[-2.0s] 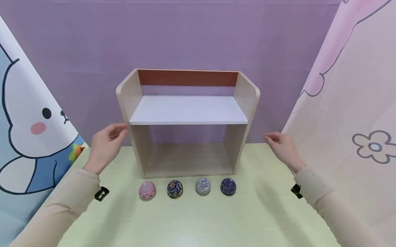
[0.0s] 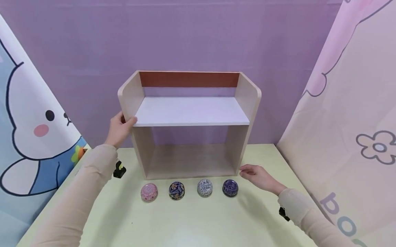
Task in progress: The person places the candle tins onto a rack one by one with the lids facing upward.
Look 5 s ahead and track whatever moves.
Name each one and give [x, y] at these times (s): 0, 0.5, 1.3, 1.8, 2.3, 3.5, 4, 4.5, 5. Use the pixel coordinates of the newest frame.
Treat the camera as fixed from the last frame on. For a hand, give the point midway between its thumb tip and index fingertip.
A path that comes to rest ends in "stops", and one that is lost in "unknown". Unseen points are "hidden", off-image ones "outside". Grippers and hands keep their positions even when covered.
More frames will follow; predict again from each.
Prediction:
purple patterned candle tin: [230, 188] [230, 188] [230, 188] [230, 188] [227, 189] hidden [227, 181] [230, 175] [228, 170]
right hand: [239, 172] [236, 175] [228, 186] [226, 189] [224, 189] [226, 184] [226, 179] [227, 177] [225, 173]

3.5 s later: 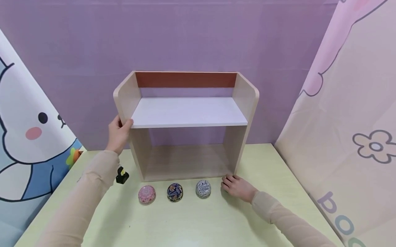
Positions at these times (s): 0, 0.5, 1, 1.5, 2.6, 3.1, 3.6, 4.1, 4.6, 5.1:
purple patterned candle tin: hidden [226, 182] [228, 176] [227, 172] [214, 168] [208, 153] [199, 136] [190, 124] [174, 112] [161, 107]
right hand: [225, 185] [225, 180] [226, 177] [224, 174] [210, 168] [205, 154] [197, 136] [189, 124] [171, 112] [158, 106]

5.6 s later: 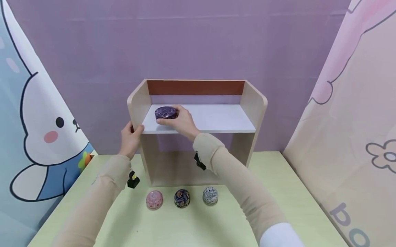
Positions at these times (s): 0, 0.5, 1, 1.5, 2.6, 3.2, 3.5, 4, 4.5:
purple patterned candle tin: [166, 114] [159, 116] [157, 118] stops
right hand: [162, 114] [155, 116] [153, 117] [154, 118] [156, 116] [161, 116] [172, 115] [182, 132] [194, 158]

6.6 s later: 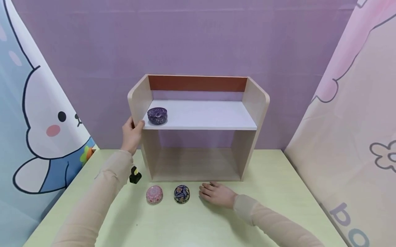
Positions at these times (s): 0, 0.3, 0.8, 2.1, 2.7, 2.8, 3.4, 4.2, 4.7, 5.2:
white-gray patterned candle tin: hidden hidden hidden [215, 185] [215, 180] [216, 178] [217, 174] [214, 170] [212, 170] [210, 169]
right hand: [204, 195] [202, 195] [204, 193] [213, 183] [212, 181] [212, 179] [212, 174] [212, 171] [209, 169] [206, 169]

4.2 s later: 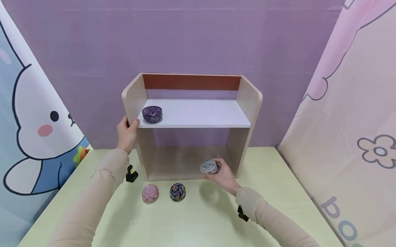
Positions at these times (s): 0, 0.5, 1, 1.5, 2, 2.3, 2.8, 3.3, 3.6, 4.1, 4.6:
white-gray patterned candle tin: [209, 167] [207, 167] [205, 166] [202, 162] [198, 152] [198, 141] [196, 125] [193, 115] [190, 111] [183, 109] [181, 112]
right hand: [207, 169] [205, 167] [201, 166] [199, 161] [195, 151] [193, 141] [192, 124] [189, 114] [185, 109] [179, 107] [177, 110]

